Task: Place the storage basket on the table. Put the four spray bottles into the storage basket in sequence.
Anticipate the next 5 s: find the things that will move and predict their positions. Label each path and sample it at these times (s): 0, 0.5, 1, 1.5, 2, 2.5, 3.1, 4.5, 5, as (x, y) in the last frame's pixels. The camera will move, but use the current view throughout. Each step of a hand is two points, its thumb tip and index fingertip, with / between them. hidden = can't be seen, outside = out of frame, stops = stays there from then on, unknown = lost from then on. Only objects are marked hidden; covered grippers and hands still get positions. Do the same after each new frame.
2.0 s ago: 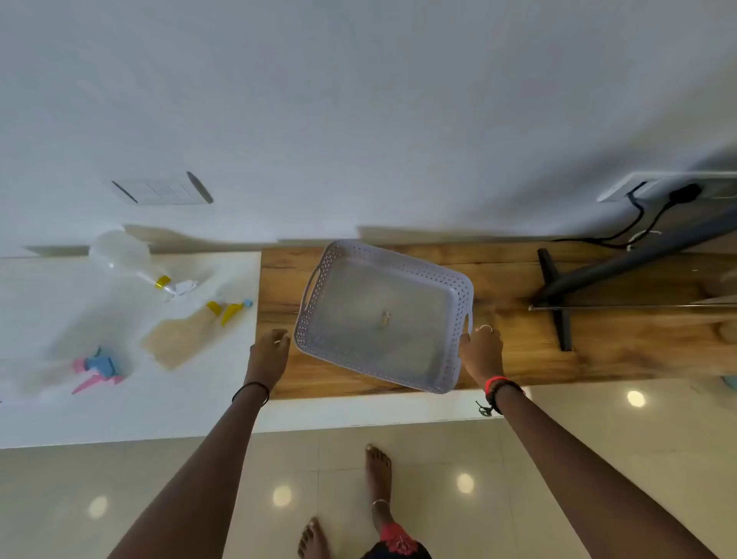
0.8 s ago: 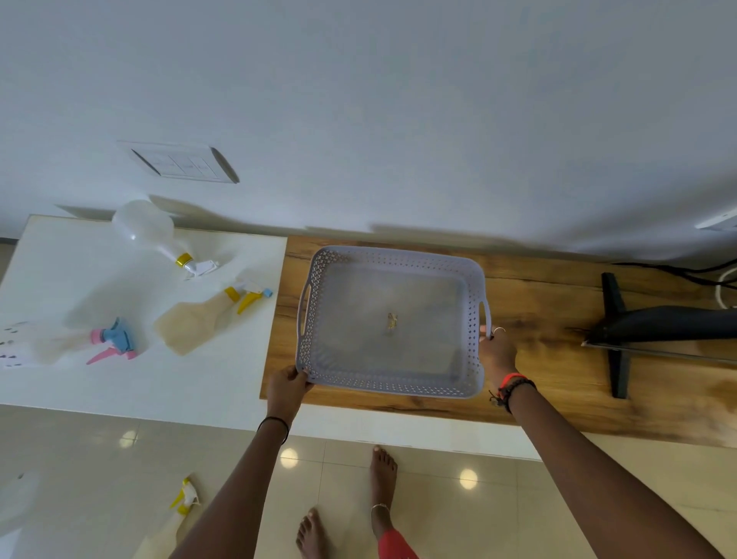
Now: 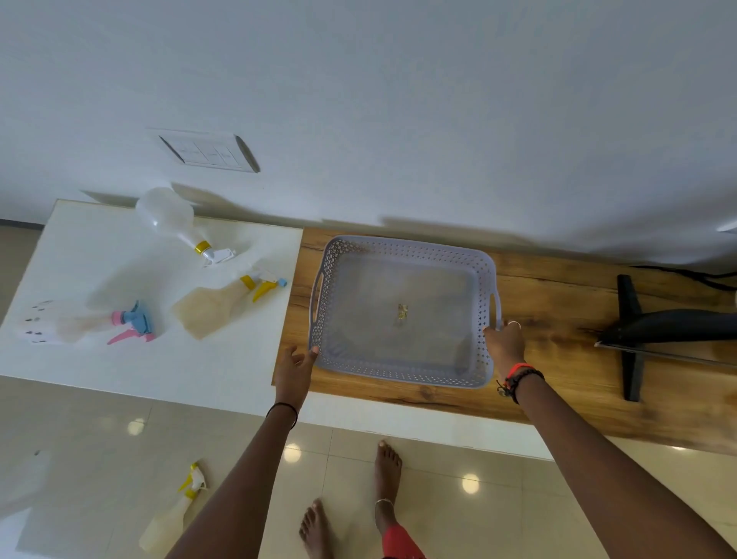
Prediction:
spray bottle with yellow trigger and blue nozzle: (221, 304) (221, 304) (221, 304) (223, 300) (217, 299) (246, 288) (353, 295) (358, 263) (356, 264)
left hand: (316, 347)/(303, 345) (244, 336)/(232, 330) (168, 309)/(178, 307) (214, 315)/(198, 295) (209, 327)/(203, 299) (235, 330)/(226, 274) (334, 325)/(326, 273) (353, 286)/(341, 244) (299, 300)/(289, 285)
right hand: (490, 330)/(498, 330) (431, 312)/(464, 300) (296, 308)/(290, 304) (239, 322)/(240, 317) (230, 324)/(227, 307) (261, 291)/(259, 295) (366, 294)/(368, 288) (378, 278)/(383, 274) (371, 314)/(369, 308)

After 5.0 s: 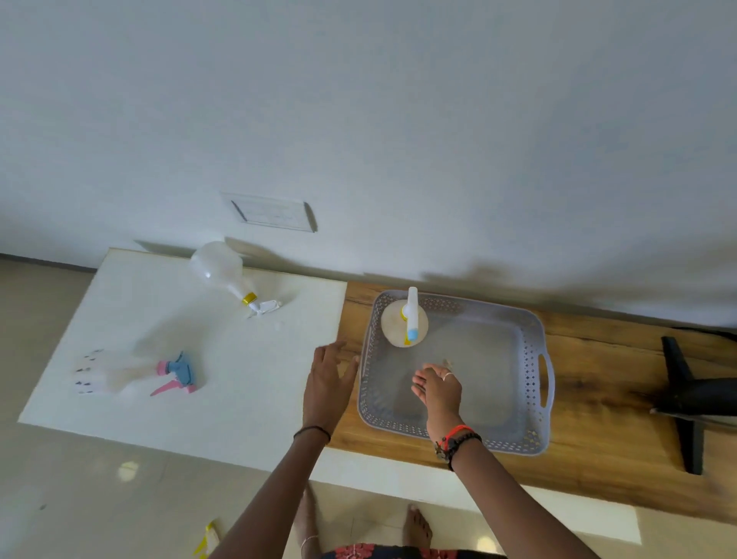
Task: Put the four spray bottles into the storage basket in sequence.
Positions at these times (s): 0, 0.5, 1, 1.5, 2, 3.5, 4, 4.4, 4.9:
spray bottle with pink and blue head: (129, 373) (129, 373) (129, 373) (131, 369) (148, 355) (436, 407) (477, 354) (484, 337) (485, 332)
left hand: (357, 360)/(345, 343) (238, 402)/(235, 392) (94, 402)/(80, 381) (111, 397)/(104, 341) (130, 387)/(110, 347) (441, 445)/(418, 381) (473, 386)/(453, 340) (482, 366)/(464, 324) (485, 360)/(464, 319)
right hand: (424, 373)/(421, 367) (341, 376)/(339, 377) (166, 395)/(166, 393) (123, 378)/(121, 383) (136, 380)/(142, 368) (458, 407)/(450, 396) (498, 357)/(495, 349) (505, 338)/(501, 331) (504, 334)/(501, 327)

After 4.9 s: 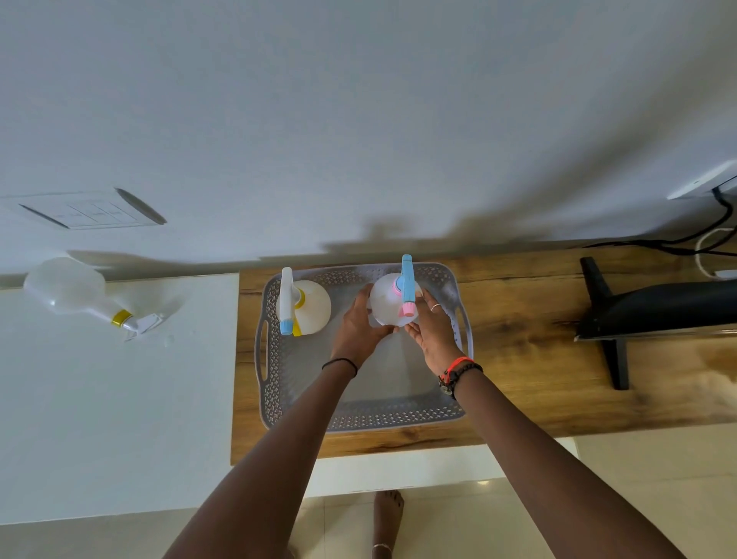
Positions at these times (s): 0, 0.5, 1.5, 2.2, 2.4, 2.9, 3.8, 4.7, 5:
spray bottle with white head and yellow collar: (83, 294) (83, 294) (83, 294) (83, 294) (81, 292) (82, 319) (125, 412) (323, 389) (325, 381)
left hand: (399, 329)/(372, 287) (385, 349)/(352, 305) (125, 423)/(134, 412) (31, 308)/(12, 285) (55, 308)/(36, 280) (62, 337)/(45, 308) (82, 413)/(101, 391) (287, 385)/(298, 386) (295, 373)/(310, 379)
right hand: (412, 296)/(414, 288) (422, 317)/(413, 323) (225, 379)/(214, 383) (102, 287)/(85, 294) (101, 286)/(91, 285) (81, 299)/(80, 309) (132, 384)/(151, 389) (333, 387)/(350, 367) (336, 377)/(347, 360)

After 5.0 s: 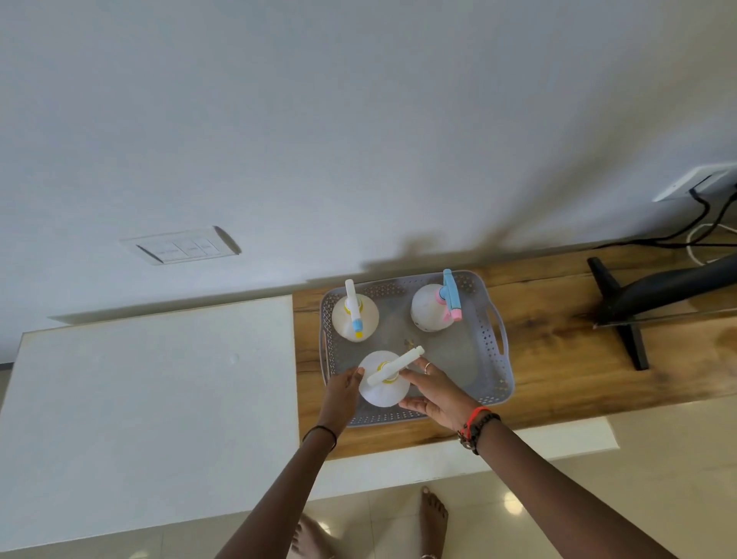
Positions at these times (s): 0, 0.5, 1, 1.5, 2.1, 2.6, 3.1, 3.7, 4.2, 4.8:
spray bottle with white head and yellow collar: (385, 376) (374, 376) (370, 375) stops
left hand: (359, 370)/(370, 376) (351, 376)/(359, 371) (353, 370)/(357, 367) (342, 378)/(347, 371) (280, 486)/(286, 477) outside outside outside outside outside
right hand: (395, 370)/(400, 357) (386, 377)/(392, 364) (383, 379)/(388, 367) (401, 388)/(403, 386) (371, 467)/(368, 464) outside outside outside outside outside

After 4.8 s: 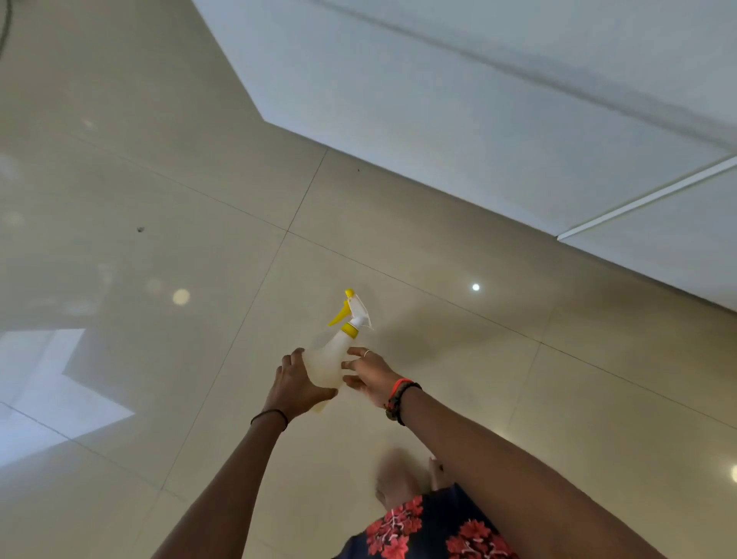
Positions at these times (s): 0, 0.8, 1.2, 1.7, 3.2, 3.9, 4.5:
spray bottle with yellow trigger and yellow nozzle: (330, 355) (460, 326) outside hidden hidden outside outside
left hand: (338, 393)/(304, 353) (519, 446)/(405, 296) unknown
right hand: (351, 370)/(344, 355) (494, 304)/(462, 328) outside unknown

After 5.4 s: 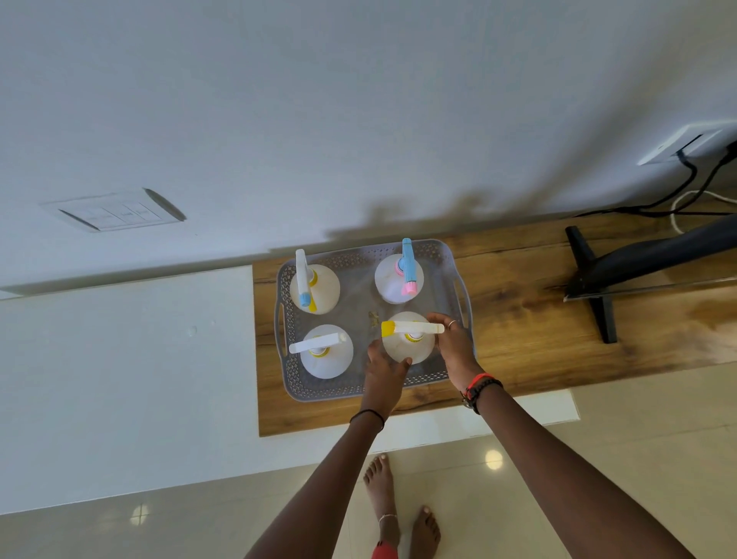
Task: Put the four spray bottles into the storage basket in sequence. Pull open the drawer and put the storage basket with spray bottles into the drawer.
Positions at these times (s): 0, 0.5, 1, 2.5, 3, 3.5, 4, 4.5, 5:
white cabinet drawer: hidden hidden hidden (435, 444) (434, 443) (434, 455) (431, 463) (432, 469) (436, 491)
left hand: (405, 359)/(382, 341) (381, 398)/(379, 390) (373, 475)/(369, 464) (292, 483)/(278, 467) (294, 483)/(280, 466) (304, 503)/(286, 487) (363, 501)/(355, 465) (368, 493)/(357, 474) (371, 533)/(365, 527)
right hand: (435, 326)/(426, 318) (469, 350)/(468, 346) (521, 417)/(518, 410) (541, 434)/(550, 429) (550, 442)/(565, 412) (556, 455)/(576, 430) (472, 483)/(464, 449) (468, 489)/(454, 456) (482, 515)/(466, 514)

